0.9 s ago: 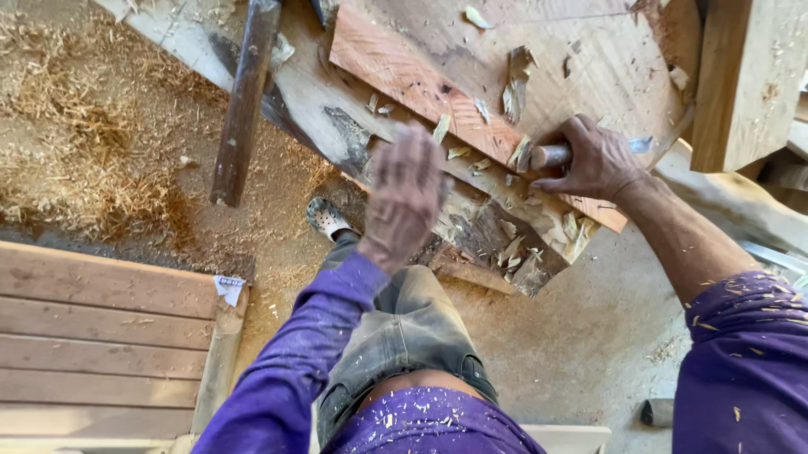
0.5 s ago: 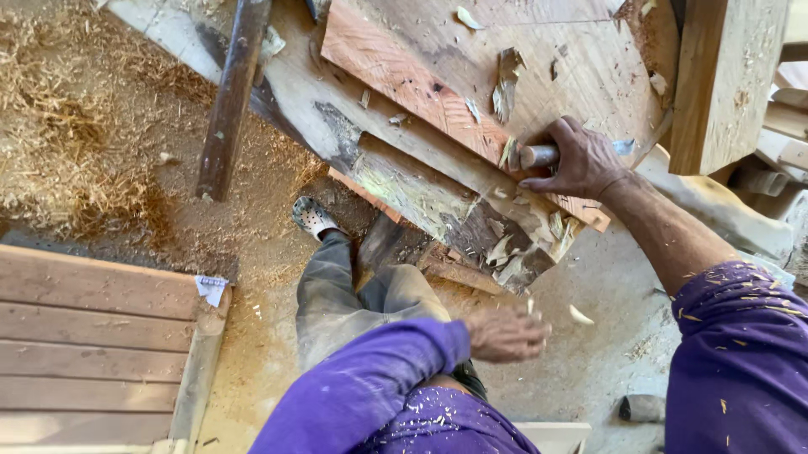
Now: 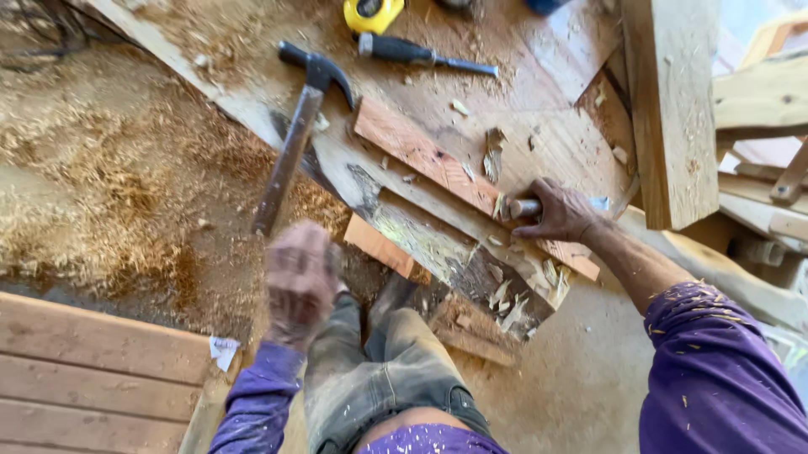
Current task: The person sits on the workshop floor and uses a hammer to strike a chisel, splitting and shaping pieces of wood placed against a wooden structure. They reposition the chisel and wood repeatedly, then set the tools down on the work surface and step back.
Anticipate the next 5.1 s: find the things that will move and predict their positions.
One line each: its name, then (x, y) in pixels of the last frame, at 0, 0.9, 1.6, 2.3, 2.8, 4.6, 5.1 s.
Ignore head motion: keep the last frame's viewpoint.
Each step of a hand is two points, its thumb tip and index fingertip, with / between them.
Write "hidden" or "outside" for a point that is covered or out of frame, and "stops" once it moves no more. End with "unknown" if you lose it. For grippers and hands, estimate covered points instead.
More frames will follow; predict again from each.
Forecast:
claw hammer with dark handle: (294, 141) (308, 124) (305, 131) (291, 133) (230, 129) stops
wide chisel with brown wooden handle: (550, 207) (470, 116) (466, 107) (478, 112) (478, 112) hidden hidden
left hand: (338, 244)/(329, 221) (324, 179)/(274, 159) (323, 176)/(282, 161) (322, 180)/(288, 173) (353, 183)/(346, 170) (326, 309)/(313, 306) (254, 426)/(247, 423)
right hand: (510, 234)/(525, 194) (429, 114)/(435, 57) (432, 87)/(458, 37) (494, 178)/(509, 161) (493, 177)/(514, 162) unknown

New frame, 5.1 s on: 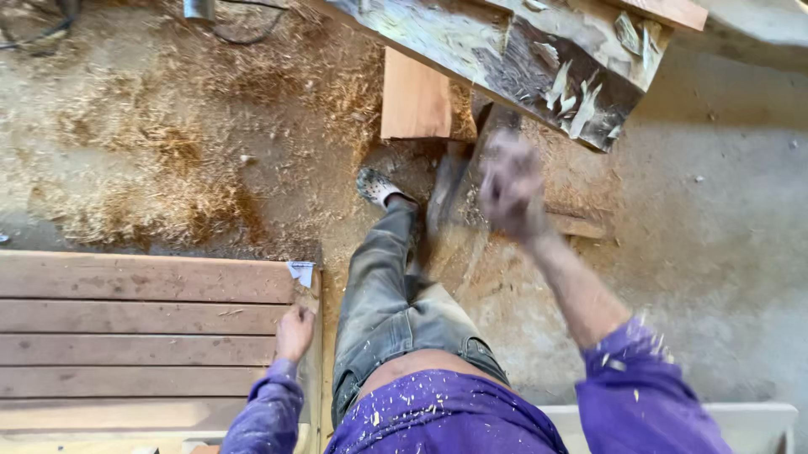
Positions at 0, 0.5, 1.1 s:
left hand: (318, 295)/(312, 296) (315, 349)/(310, 345) (282, 271)/(272, 273)
right hand: (482, 159)/(477, 159) (476, 346)/(487, 341) (456, 250)/(457, 245)

